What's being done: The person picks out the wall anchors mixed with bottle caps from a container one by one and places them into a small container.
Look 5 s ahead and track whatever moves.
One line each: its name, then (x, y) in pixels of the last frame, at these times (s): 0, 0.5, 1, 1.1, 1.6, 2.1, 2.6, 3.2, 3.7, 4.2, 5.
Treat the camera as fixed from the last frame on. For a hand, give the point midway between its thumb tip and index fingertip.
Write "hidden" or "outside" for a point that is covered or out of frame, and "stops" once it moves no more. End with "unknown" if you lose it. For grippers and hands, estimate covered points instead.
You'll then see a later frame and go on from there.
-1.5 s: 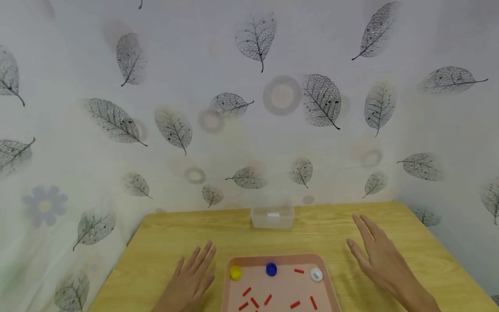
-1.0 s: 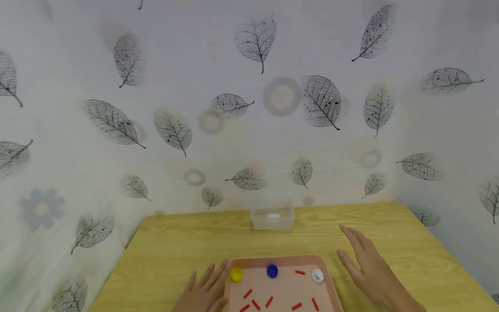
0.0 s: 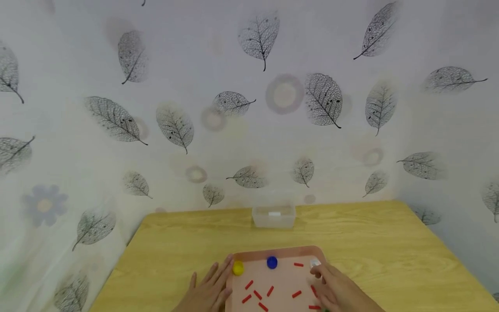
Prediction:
red wall anchor: (313, 291) (313, 291) (308, 277) (308, 277) (308, 278) (304, 272) (304, 261) (304, 250) (301, 239) (299, 226) (286, 207)
left hand: (234, 278) (234, 268) (235, 266) (235, 266) (236, 275) (235, 268) stops
right hand: (313, 280) (310, 285) (307, 282) (306, 282) (307, 283) (305, 272) (302, 264) (306, 255) (304, 245) (300, 232) (285, 211)

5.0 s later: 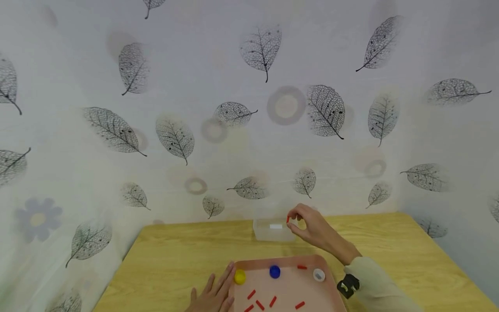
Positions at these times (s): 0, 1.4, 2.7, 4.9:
red wall anchor: (288, 220) (270, 216) (268, 226) (268, 226)
right hand: (287, 223) (267, 220) (273, 221) outside

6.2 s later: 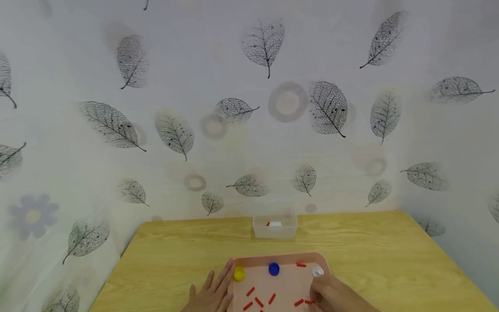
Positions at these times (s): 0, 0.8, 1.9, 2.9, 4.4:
red wall anchor: hidden (308, 259) (295, 219) (281, 215) (273, 224)

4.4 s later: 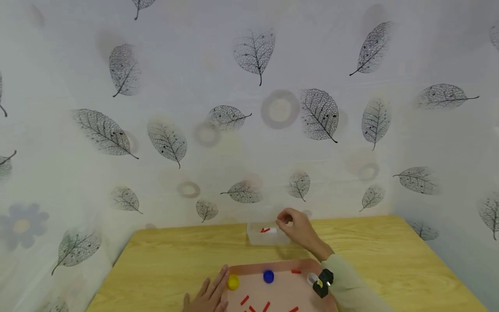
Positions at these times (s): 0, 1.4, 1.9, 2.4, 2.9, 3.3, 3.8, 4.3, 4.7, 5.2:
red wall anchor: (294, 309) (294, 309) (294, 309) (294, 309) (294, 310) (293, 309) (291, 303) (292, 294) (291, 285) (287, 271)
right hand: (277, 222) (303, 264) (297, 288) (296, 303) (296, 310) (296, 311) (296, 307) (297, 298) (294, 291) (292, 277)

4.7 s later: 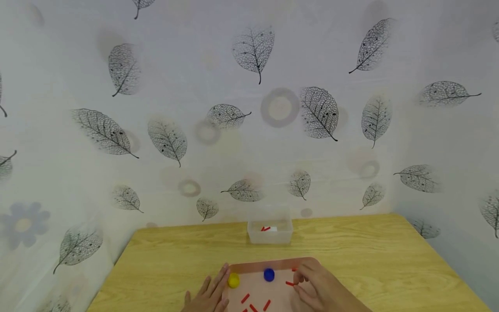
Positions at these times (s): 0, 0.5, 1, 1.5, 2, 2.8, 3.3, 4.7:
red wall anchor: (290, 283) (287, 269) (289, 260) (290, 244) (287, 228) (279, 217) (274, 219) (268, 227)
right hand: (293, 289) (292, 275) (293, 267) (294, 249) (290, 232) (281, 220) (277, 222) (272, 222)

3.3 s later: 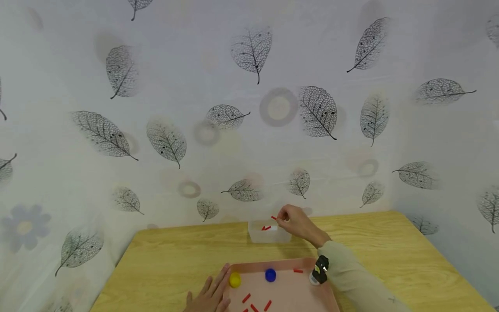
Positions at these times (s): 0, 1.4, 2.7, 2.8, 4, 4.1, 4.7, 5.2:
red wall anchor: (274, 218) (268, 227) stops
right hand: (277, 221) (273, 222) (296, 251) (296, 257) (299, 273) (300, 273) (298, 275) (297, 276)

